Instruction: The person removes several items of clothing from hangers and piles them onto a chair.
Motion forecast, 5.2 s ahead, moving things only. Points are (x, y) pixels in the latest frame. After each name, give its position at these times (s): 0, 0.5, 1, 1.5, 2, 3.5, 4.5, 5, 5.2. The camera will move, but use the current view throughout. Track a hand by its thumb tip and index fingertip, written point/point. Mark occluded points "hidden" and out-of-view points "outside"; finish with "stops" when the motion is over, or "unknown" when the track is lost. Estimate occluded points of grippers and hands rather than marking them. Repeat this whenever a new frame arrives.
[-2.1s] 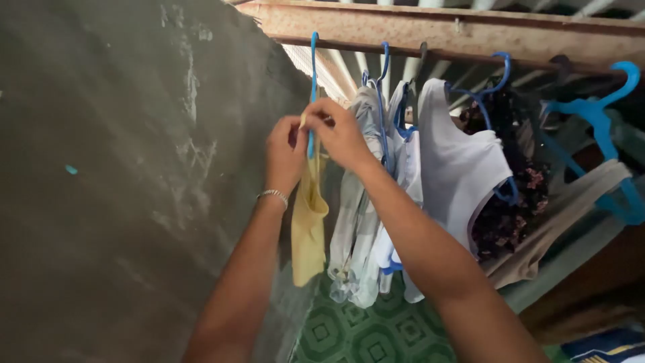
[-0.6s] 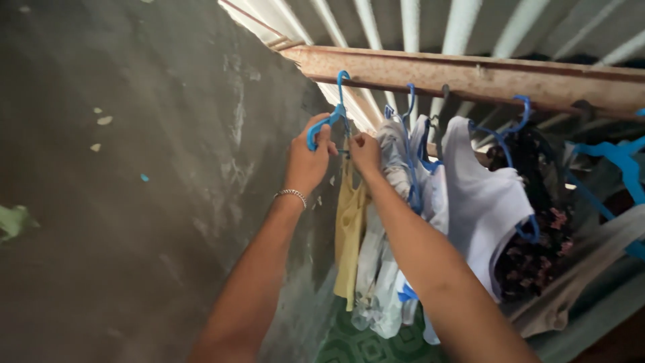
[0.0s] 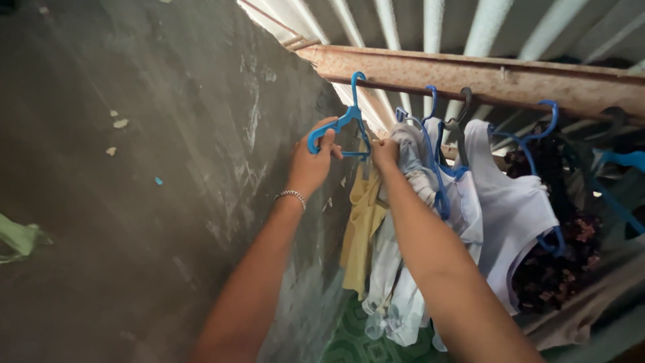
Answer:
yellow camisole: (362, 224) (364, 214) (369, 222) (398, 301) outside hidden hidden hidden hidden
light blue plastic hanger: (346, 126) (352, 135) (351, 124) (354, 145) stops
left hand: (334, 129)/(336, 120) (344, 140)/(348, 131) (342, 134)/(336, 119) (399, 329)/(391, 287) outside/(401, 358) unknown
right hand: (372, 140)/(374, 147) (372, 122)/(369, 131) (385, 161)/(383, 166) (387, 247)/(384, 260) outside outside outside outside outside

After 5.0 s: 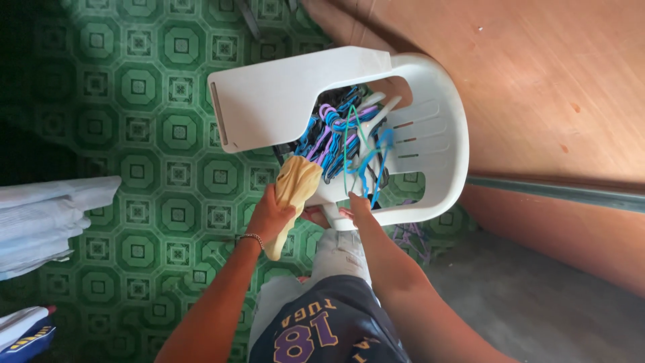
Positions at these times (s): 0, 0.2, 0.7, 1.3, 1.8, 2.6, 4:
yellow camisole: (295, 189) (287, 182) (306, 128) (164, 344) stops
thin green hanger: (360, 151) (360, 161) (363, 182) hidden hidden hidden hidden
left hand: (293, 208)/(279, 190) (289, 196)/(268, 173) (288, 147)/(281, 130) (176, 330)/(177, 321) outside outside outside
right hand: (349, 191)/(352, 196) (340, 192)/(340, 195) (331, 196)/(330, 194) (175, 277)/(175, 280) outside outside outside

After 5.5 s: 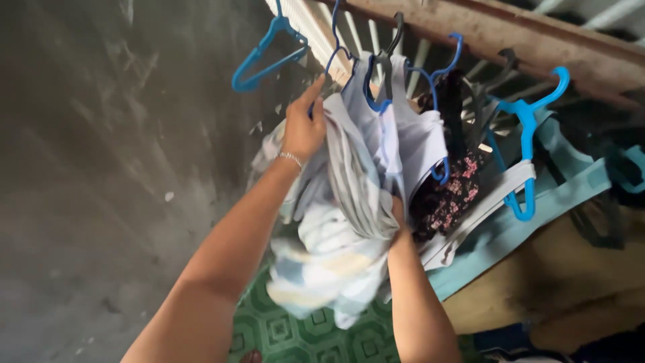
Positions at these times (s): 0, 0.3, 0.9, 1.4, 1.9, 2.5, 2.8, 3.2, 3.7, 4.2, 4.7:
pale plaid cloth: (343, 217) (410, 221) (403, 293) outside outside outside outside outside outside hidden hidden
thin dark blue hanger: (333, 61) (341, 51) hidden hidden hidden hidden hidden hidden hidden hidden (364, 79)
left hand: (319, 99)/(323, 76) (319, 82)/(321, 61) (313, 108)/(311, 89) (402, 257)/(414, 233) outside outside outside outside outside (420, 305)/(426, 301) (395, 173)/(396, 169)
right hand: (430, 163)/(420, 157) (457, 220)/(442, 214) (469, 283)/(457, 284) outside outside outside outside outside outside (474, 331)/(471, 325) (416, 166)/(419, 158)

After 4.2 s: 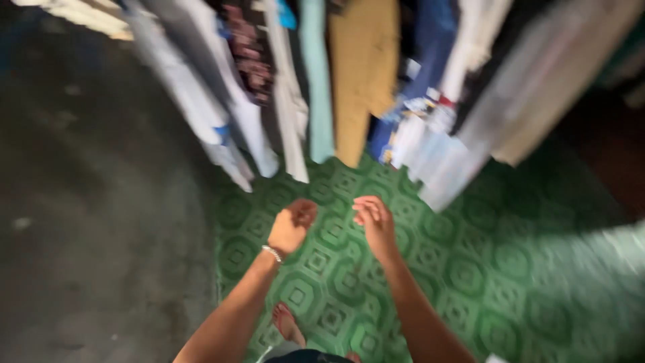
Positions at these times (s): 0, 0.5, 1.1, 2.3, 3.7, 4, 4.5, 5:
white shirt with blue trim: (192, 101) (192, 101) (188, 64) (213, 101) (250, 143) (252, 163) (317, 165) (389, 164)
left hand: (308, 215)/(312, 208) (194, 94)/(195, 89) (181, 62)/(178, 50) (164, 46)/(170, 63) (204, 77)/(208, 93) (238, 95)/(223, 92) (297, 111)/(296, 112) (355, 61)/(359, 52)
right hand: (363, 206)/(359, 202) (216, 73)/(213, 61) (164, 8)/outside (204, 7)/(195, 2) (226, 54)/(233, 60) (220, 74)/(222, 76) (292, 97)/(286, 103) (403, 199)/(412, 193)

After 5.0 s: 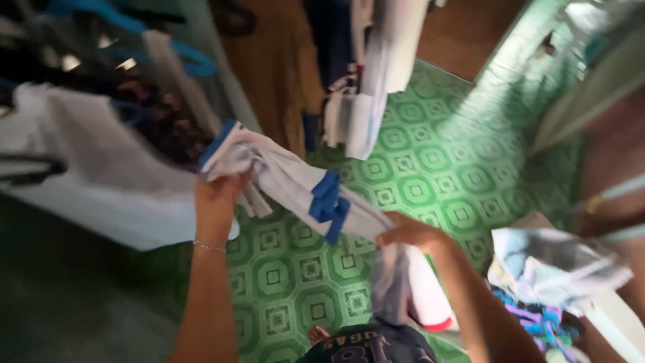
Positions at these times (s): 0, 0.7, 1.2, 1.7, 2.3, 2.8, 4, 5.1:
white shirt with blue trim: (317, 197) (380, 268) (504, 300) (599, 276) (531, 272) stops
white sleeveless top: (91, 171) (91, 171) (91, 171) (91, 171) (91, 171) (91, 171) (29, 186) (107, 189)
left hand: (228, 170)/(222, 154) (440, 242)/(441, 238) (559, 300)/(569, 287) outside (476, 246)/(473, 235) (362, 227)/(362, 224) (116, 196)/(114, 190) (32, 220)/(30, 210)
right hand: (379, 240)/(374, 221) (470, 225)/(461, 216) outside outside (610, 277)/(594, 271) (412, 196)/(403, 203) (55, 146)/(19, 112) outside

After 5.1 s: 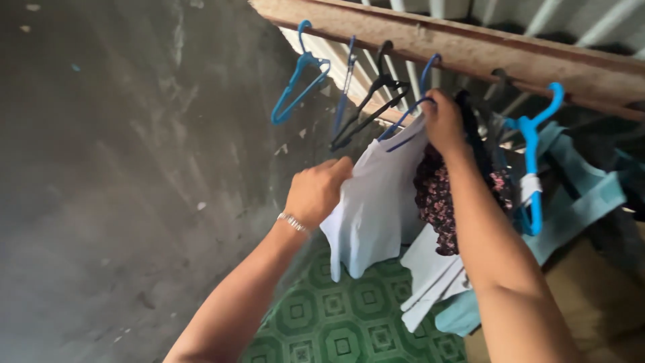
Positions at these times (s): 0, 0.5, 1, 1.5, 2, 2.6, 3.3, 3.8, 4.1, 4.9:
white sleeveless top: (375, 207) (355, 207) (372, 201) (356, 227) (427, 284) outside outside outside outside hidden
left hand: (339, 176)/(347, 173) (309, 174)/(304, 173) (332, 174)/(328, 174) (341, 183)/(344, 179) (461, 263)/(463, 252) (482, 291)/(472, 277) outside outside outside (428, 358)/(434, 353)
right hand: (423, 102)/(425, 96) (429, 118)/(422, 110) (447, 133)/(443, 133) (413, 175)/(413, 180) (460, 211)/(429, 220) outside outside unknown

